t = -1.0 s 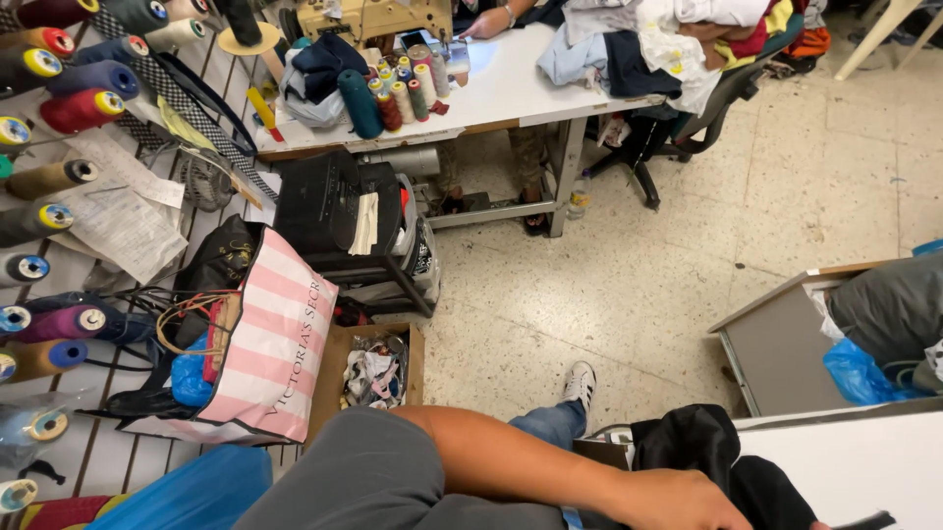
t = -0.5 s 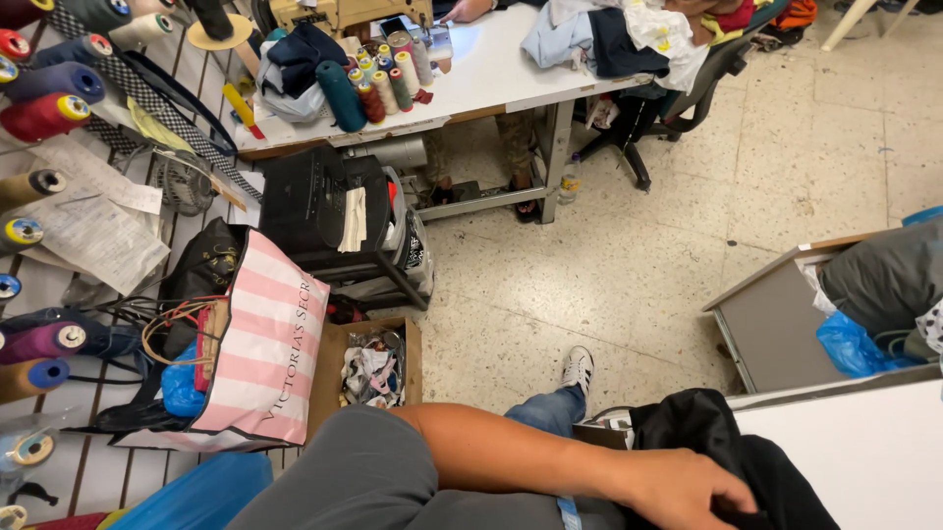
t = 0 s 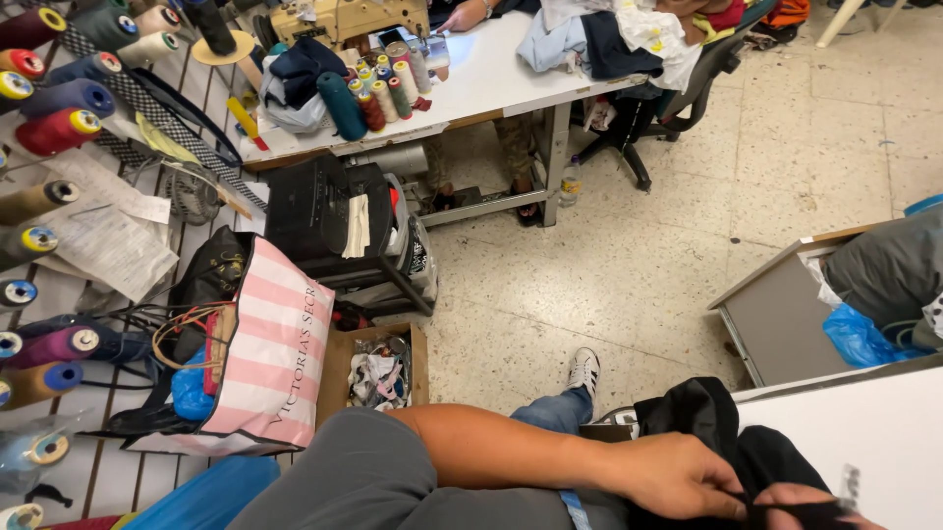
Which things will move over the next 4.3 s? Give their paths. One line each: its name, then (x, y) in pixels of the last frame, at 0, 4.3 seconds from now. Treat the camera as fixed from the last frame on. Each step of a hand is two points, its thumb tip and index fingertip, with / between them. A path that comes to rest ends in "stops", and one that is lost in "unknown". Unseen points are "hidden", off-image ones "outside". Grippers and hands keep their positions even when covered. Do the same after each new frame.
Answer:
black garment: (715, 439) (767, 473)
left hand: (741, 509)/(736, 509) (803, 490)/(778, 478)

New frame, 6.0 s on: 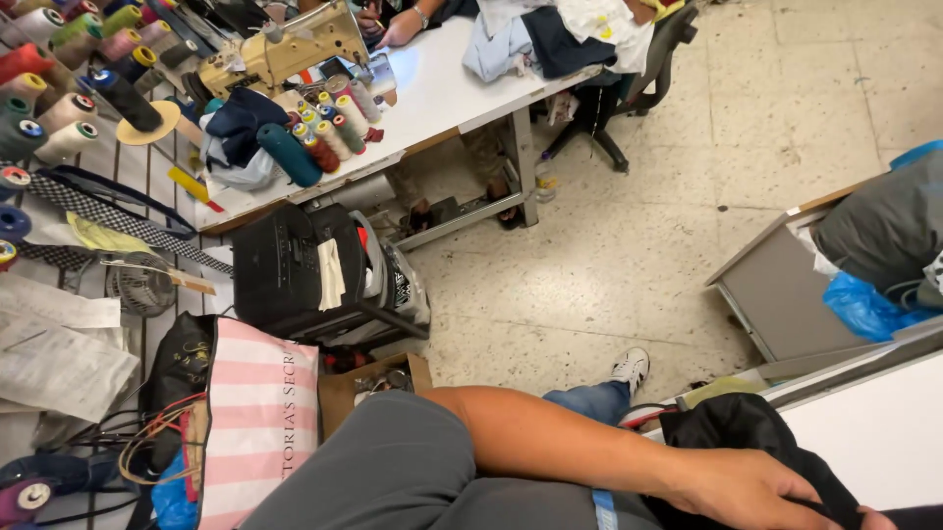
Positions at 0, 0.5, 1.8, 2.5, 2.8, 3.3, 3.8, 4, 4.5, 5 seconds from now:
black garment: (744, 439) (763, 457) (897, 512) (883, 518) (897, 521) (886, 520) outside outside (840, 522) outside
black zipper strip: hidden outside outside outside outside outside (909, 512) outside outside outside
left hand: (840, 523)/outside outside outside outside outside outside outside outside/(799, 519) outside outside

